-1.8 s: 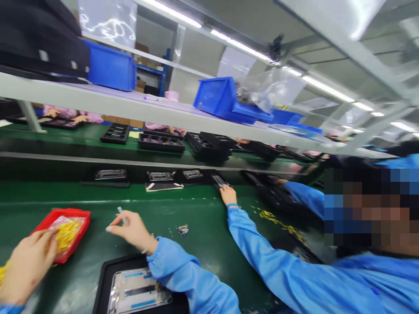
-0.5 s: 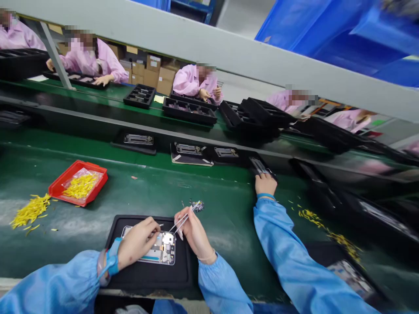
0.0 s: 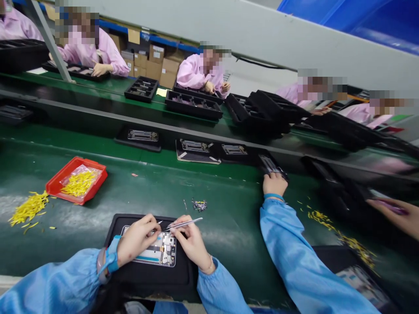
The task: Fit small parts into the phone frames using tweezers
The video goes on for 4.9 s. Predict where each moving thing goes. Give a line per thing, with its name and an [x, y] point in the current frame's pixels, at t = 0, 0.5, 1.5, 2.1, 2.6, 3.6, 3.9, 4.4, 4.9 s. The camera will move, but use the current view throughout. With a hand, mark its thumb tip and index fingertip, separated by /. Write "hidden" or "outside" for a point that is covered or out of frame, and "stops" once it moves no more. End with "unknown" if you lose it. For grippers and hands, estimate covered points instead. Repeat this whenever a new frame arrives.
silver tweezers: [185, 223] [182, 229] [191, 222] [179, 223] [177, 224] [179, 227] [180, 227] [186, 228] [179, 230]
left hand: [156, 232]/[159, 237] [156, 232]/[159, 236] [151, 235]/[160, 234] [152, 229]/[154, 234] [151, 227]/[151, 233] [144, 234]/[153, 233] stops
right hand: [172, 228]/[174, 227] [169, 230]/[170, 232] [178, 222]/[180, 221] [165, 226]/[170, 225] [162, 228]/[164, 228] [163, 228]/[166, 229] [163, 229]/[166, 229] [168, 228]/[169, 230] [163, 230]/[163, 234]

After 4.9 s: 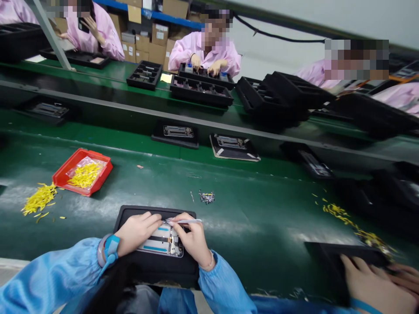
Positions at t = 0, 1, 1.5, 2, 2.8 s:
silver tweezers: [187, 222] [213, 235] [194, 230] [196, 229] [174, 228]
right hand: [171, 221]/[170, 225] [205, 231]/[200, 234] [191, 226]/[181, 233] [181, 226]/[184, 227] [173, 229]/[166, 226]

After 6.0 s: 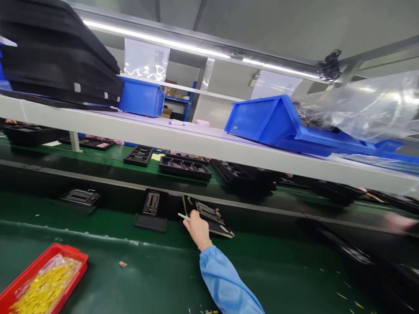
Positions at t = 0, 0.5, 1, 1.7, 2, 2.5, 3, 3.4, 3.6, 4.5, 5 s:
silver tweezers: [185, 217] [187, 255] outside outside outside outside [136, 302] outside outside [86, 241] outside
taped black tray with phone frame: [209, 217] outside outside outside stops
small thin flex part: hidden hidden hidden outside outside outside [111, 305] outside outside outside outside
right hand: [189, 219]/[188, 220] outside outside outside outside outside [120, 302]/outside outside outside [70, 254]/[70, 263] outside

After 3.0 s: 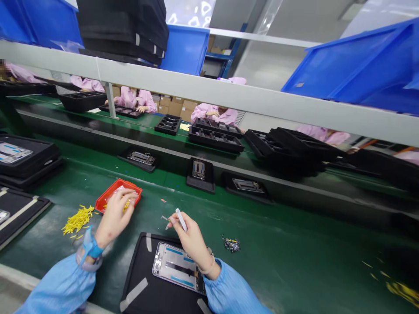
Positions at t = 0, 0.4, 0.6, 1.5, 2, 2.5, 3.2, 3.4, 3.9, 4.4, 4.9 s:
silver tweezers: [181, 221] [174, 226] [168, 228] [142, 182] [193, 223] [213, 245] [215, 249] [217, 248] [217, 250] [222, 250] [213, 247]
small thin flex part: [164, 219] [160, 223] [155, 222] [116, 225] [160, 235] [176, 249] [182, 254] [183, 253] [185, 254] hidden hidden
left hand: [135, 203]/[139, 201] [159, 223]/[159, 227] [156, 222]/[158, 225] [119, 217]/[117, 219] [164, 238]/[160, 239] [182, 256]/[172, 255] [185, 256]/[175, 256] [185, 255]/[176, 256] [186, 257]/[178, 258] [184, 251]/[185, 254] [183, 249]/[187, 254]
right hand: [171, 218]/[170, 226] [167, 223]/[165, 224] [167, 227]/[161, 224] [133, 187]/[134, 193] [187, 221]/[181, 226] [196, 247]/[199, 248] [199, 252]/[203, 251] [201, 252]/[204, 250] [201, 251]/[204, 252] [210, 257]/[215, 251] [203, 252]/[206, 250]

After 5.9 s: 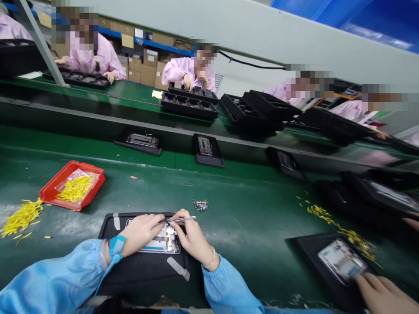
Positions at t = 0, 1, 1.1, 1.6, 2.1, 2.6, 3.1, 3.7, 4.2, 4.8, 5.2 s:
silver tweezers: [181, 219] [189, 217] [190, 217] [193, 218] [195, 216] [190, 220] [189, 222] [195, 223] [194, 224] [196, 223] [192, 222]
right hand: [173, 222]/[172, 222] [177, 218]/[179, 216] [178, 218]/[180, 217] [181, 219]/[184, 218] [183, 218]/[187, 217] [179, 221]/[181, 220] [178, 223]/[180, 221] [182, 223]/[187, 223] [180, 224]/[185, 223] [182, 222]/[189, 223] [179, 221]/[184, 221]

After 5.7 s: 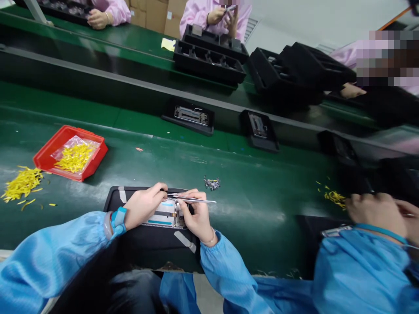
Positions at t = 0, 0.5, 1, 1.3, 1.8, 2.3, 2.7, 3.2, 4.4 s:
left hand: [163, 196]/[163, 199] [164, 195]/[163, 199] [157, 198]/[162, 202] [152, 204]/[162, 203] [151, 209]/[162, 206] [151, 212]/[162, 207] [153, 210]/[163, 206] [152, 210]/[163, 205] [156, 205]/[163, 204]

